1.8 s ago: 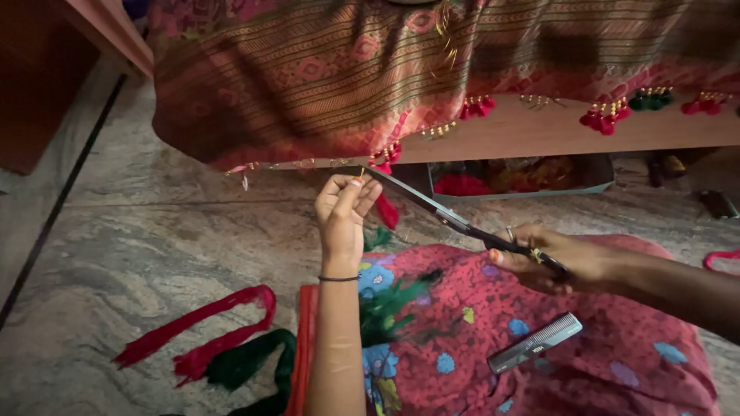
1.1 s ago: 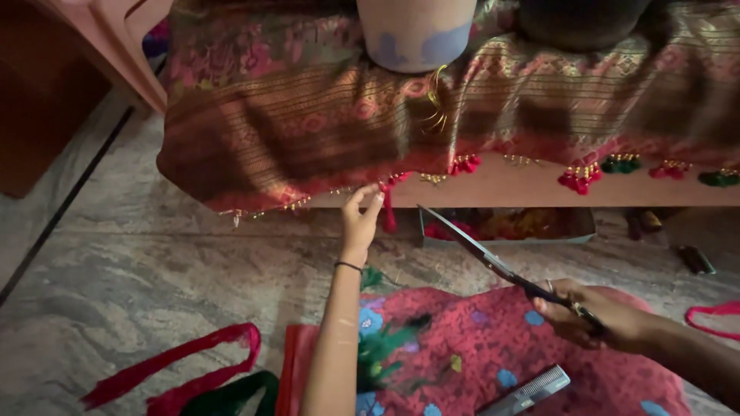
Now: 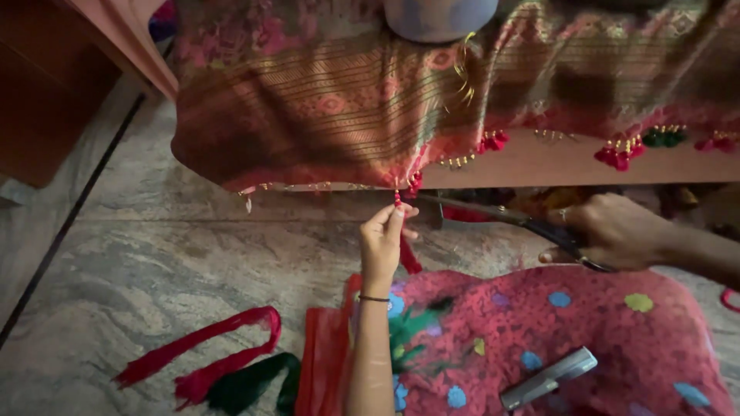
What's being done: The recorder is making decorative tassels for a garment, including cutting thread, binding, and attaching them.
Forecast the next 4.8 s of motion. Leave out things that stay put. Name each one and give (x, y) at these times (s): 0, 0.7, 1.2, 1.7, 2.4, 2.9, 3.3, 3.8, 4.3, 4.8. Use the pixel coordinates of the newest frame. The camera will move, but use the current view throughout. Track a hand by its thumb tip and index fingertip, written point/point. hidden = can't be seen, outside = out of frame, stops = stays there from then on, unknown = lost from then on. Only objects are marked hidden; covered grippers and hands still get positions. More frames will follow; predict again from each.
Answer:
large black-handled scissors: (523, 221) (524, 234) (510, 259) (493, 261) (515, 249) outside (592, 415) stops
red thread bundle with needle: (406, 248) (402, 254) (405, 255) (404, 251) (411, 239) (410, 247) (513, 252) (566, 319) (586, 302) (600, 308)
left hand: (399, 209)/(410, 207) (398, 218)/(410, 220) (398, 214)/(412, 217) (400, 213)/(412, 216) (407, 212)/(415, 212) (401, 215)/(409, 210) (476, 214)/(491, 212) (450, 214)/(450, 211) (406, 193)/(401, 189) (385, 182)/(393, 177)
right hand: (545, 260)/(550, 234) (530, 256)/(526, 216) (527, 266)/(517, 212) (521, 268)/(516, 215) (523, 271)/(529, 230) outside (508, 291)/(514, 253) (602, 349)/(603, 340) (607, 302)/(610, 286) (481, 284)/(488, 273)

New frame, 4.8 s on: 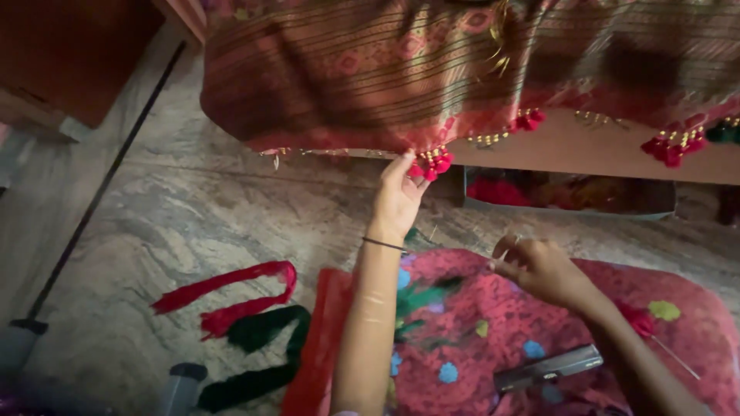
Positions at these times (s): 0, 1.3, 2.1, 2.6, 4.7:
left hand: (403, 158)/(411, 152) (421, 157)/(421, 151) (424, 148)/(424, 144) (421, 152)/(424, 142) (381, 158)/(399, 146)
right hand: (491, 268)/(500, 258) (472, 259)/(478, 254) (479, 278)/(483, 274) (477, 286)/(481, 282) outside

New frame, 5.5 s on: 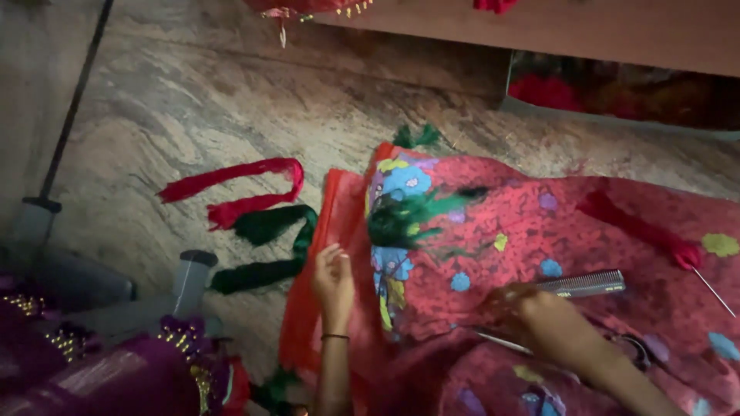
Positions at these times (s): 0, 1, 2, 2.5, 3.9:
red thread bundle with needle: (642, 229) (548, 205) (445, 276) stops
green thread bundle with needle: (410, 216) (318, 178) (490, 164) (510, 188) (609, 144)
left hand: (344, 254)/(340, 246) (177, 102)/(133, 84) (533, 94)/(537, 55) (537, 138)/(552, 124) (536, 151)/(538, 148)
right hand: (516, 328)/(507, 313) (552, 233)/(552, 229) (535, 112)/(524, 105) (580, 101)/(573, 78) outside

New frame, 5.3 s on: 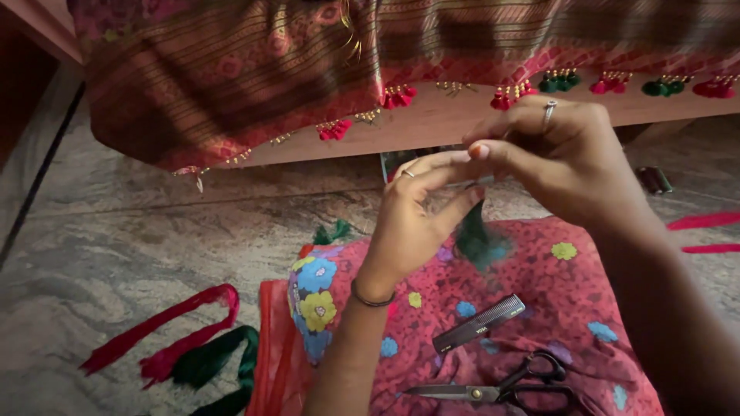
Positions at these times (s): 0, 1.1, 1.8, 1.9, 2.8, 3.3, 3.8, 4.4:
dark grey comb: (479, 324) (627, 330) (686, 289) (627, 294) (666, 273) (677, 278) (675, 277) (666, 258)
green thread bundle with needle: (475, 231) (618, 204) (611, 305) (605, 309) (590, 293) (604, 292) (602, 299) (596, 295)
left hand: (474, 193)/(476, 170) (648, 172)/(647, 168) (557, 325)/(570, 325) (551, 324)/(563, 322) (525, 309)/(536, 306) (542, 315)/(553, 311) (535, 313)/(544, 309) (525, 311)/(532, 305)
right hand: (483, 150)/(476, 139) (613, 366)/(639, 351) (681, 322)/(681, 303) (669, 325)/(669, 301) (668, 306)/(672, 284) (662, 294)/(662, 292) (686, 296)/(681, 288) (662, 290)/(665, 283)

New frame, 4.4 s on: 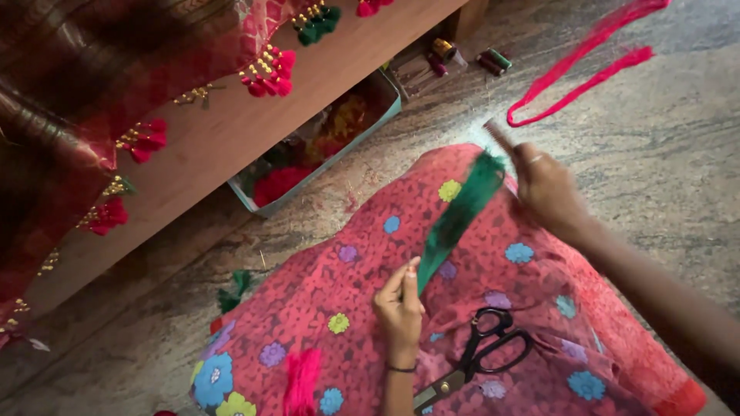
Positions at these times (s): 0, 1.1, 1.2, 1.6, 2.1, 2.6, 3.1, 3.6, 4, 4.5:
dark grey comb: (503, 141) (499, 183) (530, 153) (506, 184) (496, 203) (493, 193) (480, 210) (448, 236) (549, 147) (526, 183)
green thread bundle with needle: (460, 216) (450, 232) (455, 228) (454, 227) (452, 230) (452, 231) (447, 235) (437, 244) (490, 216) (471, 227)
left hand: (406, 272)/(413, 260) (383, 278)/(387, 268) (383, 279)/(388, 267) (380, 278)/(384, 268) (385, 280)/(390, 270) (382, 282)/(387, 273) (379, 281)/(384, 272) (379, 287)/(386, 280) (426, 268)/(436, 258) (414, 257)/(420, 248)
right hand: (511, 177)/(512, 167) (523, 183)/(500, 159) (536, 168)/(526, 148) (534, 202)/(514, 165) (534, 210)/(505, 174) (520, 203)/(499, 173) (483, 214)/(461, 189) (492, 241)/(447, 206) (549, 171)/(542, 130) (541, 211)/(526, 183)

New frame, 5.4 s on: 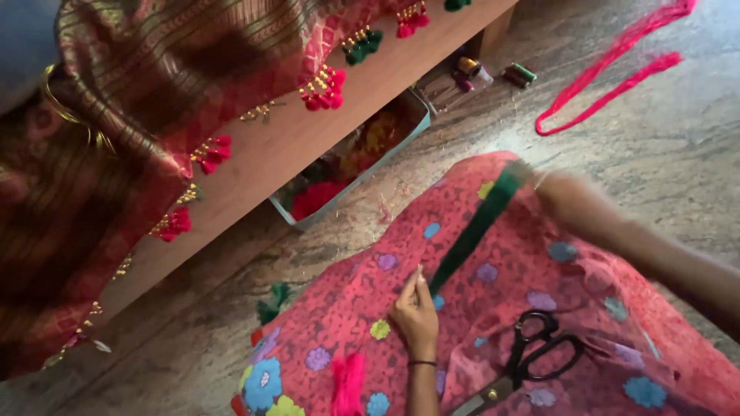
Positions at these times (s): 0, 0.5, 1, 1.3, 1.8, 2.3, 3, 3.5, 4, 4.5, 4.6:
dark grey comb: (524, 177) (459, 260) (483, 209) (507, 193) (531, 127) hidden hidden (307, 394) stops
green thread bundle with needle: (476, 229) (479, 224) (469, 228) (477, 226) (485, 221) (414, 227) (333, 230) (228, 194) (247, 216) (221, 216) (213, 215)
left hand: (420, 277)/(419, 265) (418, 279)/(415, 269) (419, 278)/(417, 269) (421, 276)/(419, 269) (414, 283)/(415, 277) (362, 225)/(373, 222) (219, 148)/(222, 143) (189, 170)/(204, 169) (202, 190)/(214, 187) (191, 176)/(201, 172) (182, 178)/(191, 172)
right hand: (545, 184)/(537, 171) (490, 257)/(475, 243) (507, 220)/(484, 204) (532, 189)/(518, 172) (561, 160)/(553, 148) (403, 225)/(395, 211) (290, 181)/(294, 185) (203, 168)/(202, 165) (204, 174)/(207, 176) (212, 174)/(206, 156) (203, 181)/(193, 151)

